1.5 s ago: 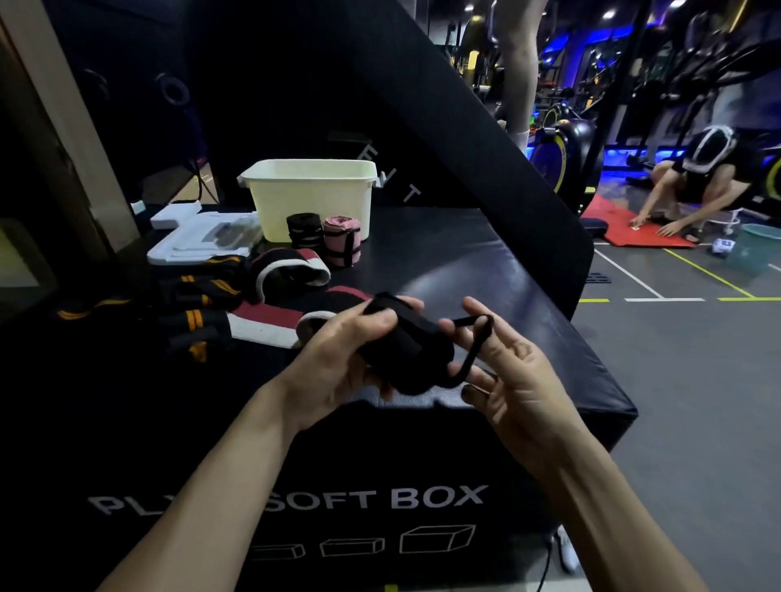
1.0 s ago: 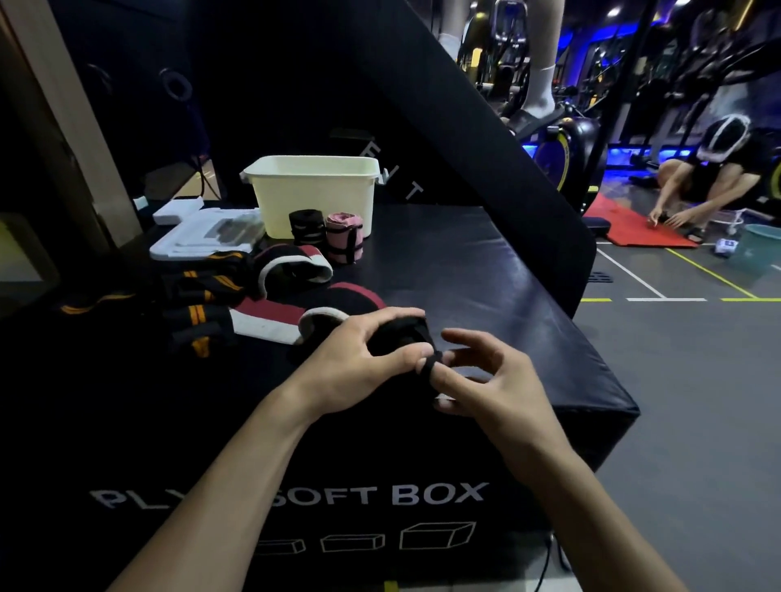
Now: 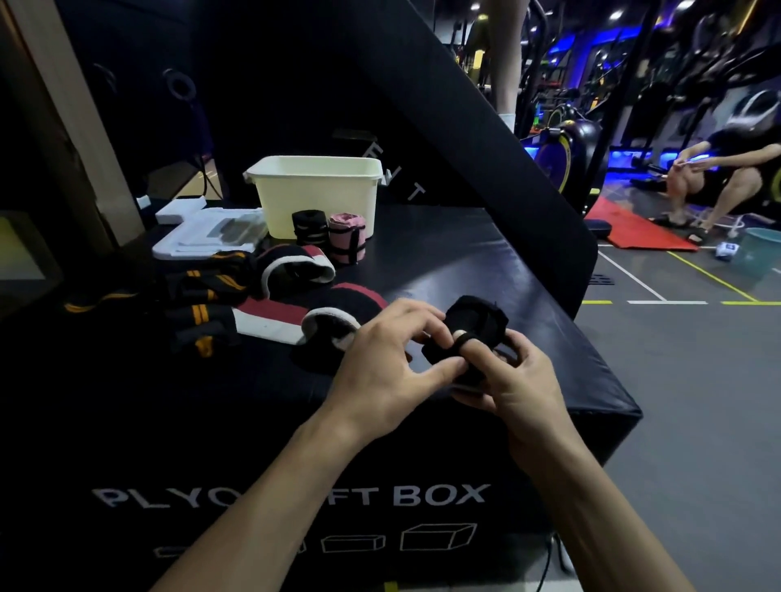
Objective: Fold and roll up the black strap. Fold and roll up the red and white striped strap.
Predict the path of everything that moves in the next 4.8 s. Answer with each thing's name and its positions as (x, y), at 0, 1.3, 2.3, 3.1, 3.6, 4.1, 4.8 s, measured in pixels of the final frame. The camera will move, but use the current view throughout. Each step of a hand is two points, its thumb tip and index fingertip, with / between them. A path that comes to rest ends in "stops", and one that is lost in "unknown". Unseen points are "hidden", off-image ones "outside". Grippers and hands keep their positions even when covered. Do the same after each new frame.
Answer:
black rolled strap: (470, 336) (485, 348) (424, 343) (369, 273) (349, 229) (306, 231) (309, 238)
red and white striped strap: (297, 267) (297, 267) (297, 267) (297, 267) (297, 267) (297, 267) (283, 247)
left hand: (462, 363)/(450, 347) (438, 359)/(433, 341) (396, 315)/(395, 331) (281, 283)/(276, 270) (237, 262)/(251, 270) (232, 261)/(248, 259) (256, 308)/(238, 257)
right hand: (458, 342)/(464, 334) (492, 315)/(457, 334) (437, 312)/(397, 326) (349, 269)/(363, 274) (334, 226)/(349, 220) (306, 242)/(313, 226) (263, 205)/(257, 199)

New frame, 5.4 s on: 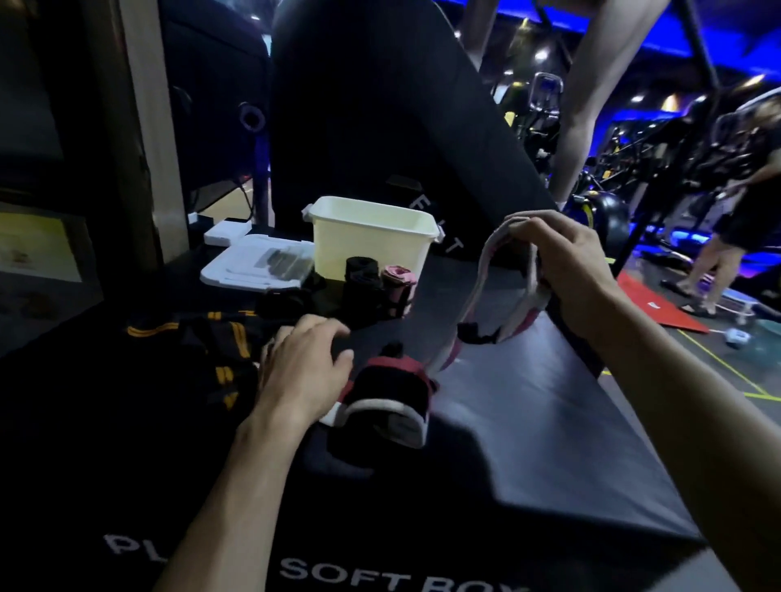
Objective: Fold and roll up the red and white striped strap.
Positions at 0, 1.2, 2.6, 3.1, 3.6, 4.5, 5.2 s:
red and white striped strap: (500, 287) (539, 369) (489, 397) (509, 339) (473, 361) (484, 367) (493, 387)
left hand: (348, 346)/(346, 326) (535, 360)/(533, 353) (450, 335)/(421, 346) (479, 340)/(457, 362) (476, 382)/(471, 381) (472, 386)/(469, 393) (465, 386)/(476, 379)
right hand: (514, 228)/(505, 223) (518, 285)/(504, 317) (548, 396)/(542, 424) (563, 302)/(574, 300) (474, 341)/(488, 335) (485, 331)/(487, 335) (492, 407)/(477, 385)

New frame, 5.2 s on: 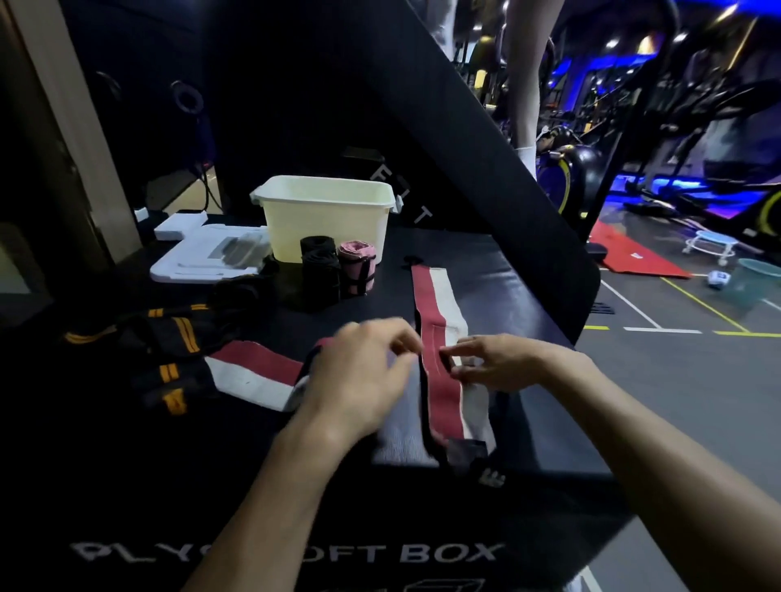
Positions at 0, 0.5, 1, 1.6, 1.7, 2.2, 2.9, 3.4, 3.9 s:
red and white striped strap: (447, 354) (448, 370) stops
red and white striped strap: (269, 373) (344, 374) (384, 271) (435, 295) (437, 310) (436, 293) (459, 339) (450, 320) (462, 281)
left hand: (410, 357)/(421, 349) (327, 336)/(325, 326) (288, 373)/(300, 367) (284, 343)/(273, 325) (281, 353)/(274, 338) (333, 417)/(328, 387) (363, 271)/(365, 280) (368, 245)/(379, 249) (465, 317)/(463, 320)
right hand: (451, 375)/(439, 354) (333, 375)/(339, 339) (423, 237)/(420, 256) (485, 262)/(471, 268) (478, 273)/(463, 280) (480, 249)/(462, 251) (482, 334)/(458, 308) (419, 289)/(427, 298) (455, 218)/(451, 215)

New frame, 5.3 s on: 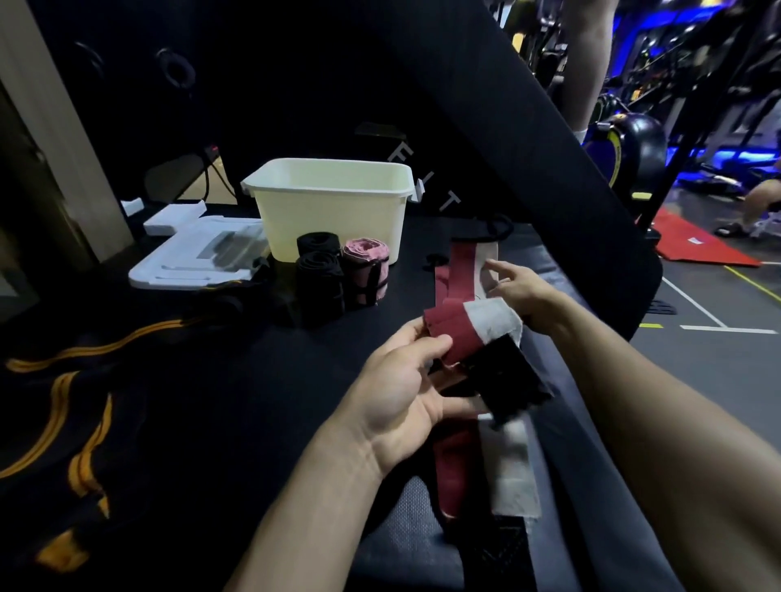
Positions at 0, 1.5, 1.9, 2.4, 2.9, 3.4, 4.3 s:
red and white striped strap: (486, 458) (486, 458) (486, 458) (520, 554) (520, 515) (517, 509) (507, 493)
red and white striped strap: (473, 320) (496, 398) (506, 441) (499, 454) (515, 478) (513, 477) (506, 464)
left hand: (457, 344)/(474, 321) (484, 410)/(485, 386) outside outside outside outside outside/(514, 586)
right hand: (496, 302)/(485, 267) (567, 497)/(556, 487) (553, 528)/(562, 527) (550, 588)/outside outside outside outside/(547, 591)

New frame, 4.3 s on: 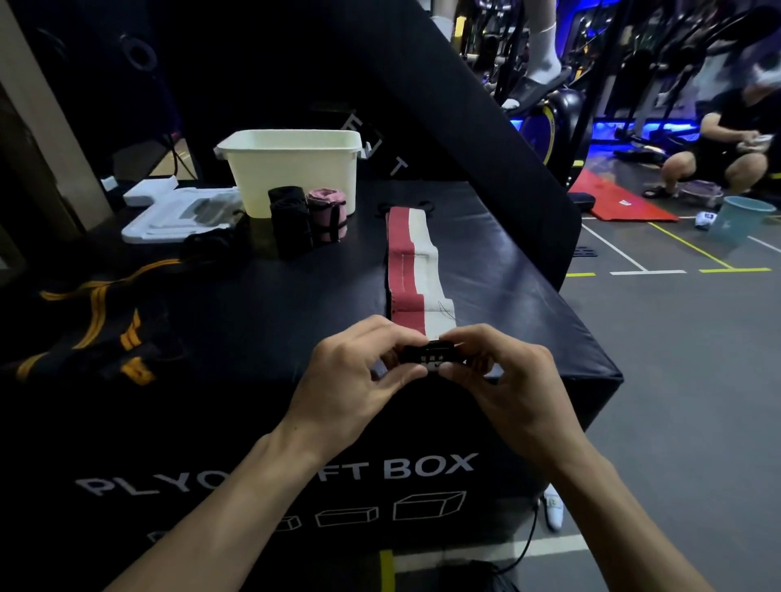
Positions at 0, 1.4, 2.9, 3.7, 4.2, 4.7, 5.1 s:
red and white striped strap: (417, 290) (423, 287) (421, 294) (423, 293) (439, 282) (426, 291) (423, 292)
red and white striped strap: (416, 276) (422, 274) (424, 281) (426, 280) (441, 270) (426, 280) (422, 283)
left hand: (422, 368)/(424, 338) (435, 358)/(432, 349) (414, 265)/(398, 247) (410, 248)/(398, 233) (444, 315)/(447, 311) (424, 401)/(425, 389) (418, 401)/(417, 398)
right hand: (442, 371)/(444, 342) (453, 371)/(451, 349) (462, 366)/(464, 358) (460, 367)/(462, 360) (457, 371)/(460, 367) (444, 402)/(444, 392) (439, 412)/(445, 405)

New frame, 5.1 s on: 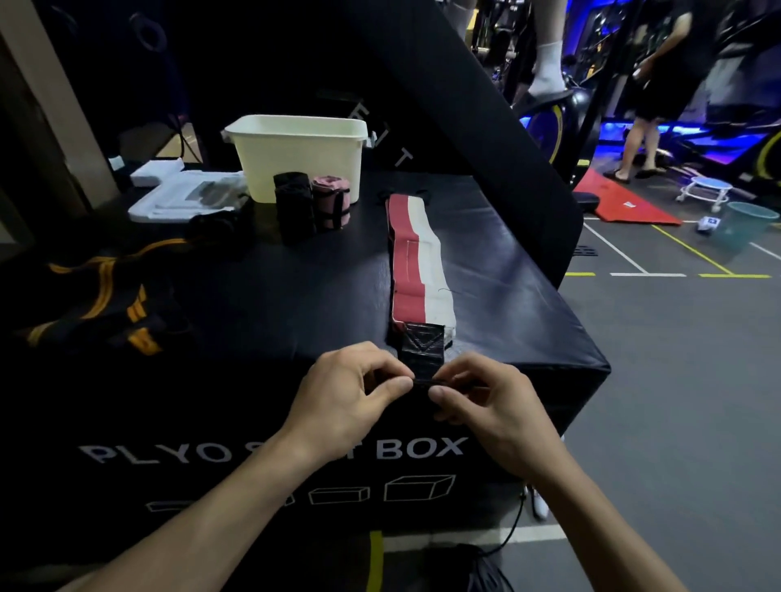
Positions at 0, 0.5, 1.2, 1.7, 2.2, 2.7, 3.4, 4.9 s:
red and white striped strap: (421, 278) (420, 279) (421, 278) (421, 276) (420, 272) (418, 270) (415, 271) (418, 262)
left hand: (412, 381)/(411, 378) (412, 376)/(411, 377) (421, 378)/(421, 371) (421, 369)/(421, 367) (423, 348)/(410, 361) (418, 337)/(406, 365) (418, 333)/(406, 365) (426, 314)/(439, 297)
right hand: (431, 392)/(437, 386) (433, 375)/(436, 384) (436, 375)/(454, 376) (435, 383)/(446, 376) (439, 347)/(453, 365) (428, 339)/(446, 365) (432, 357)/(426, 343) (438, 350)/(427, 332)

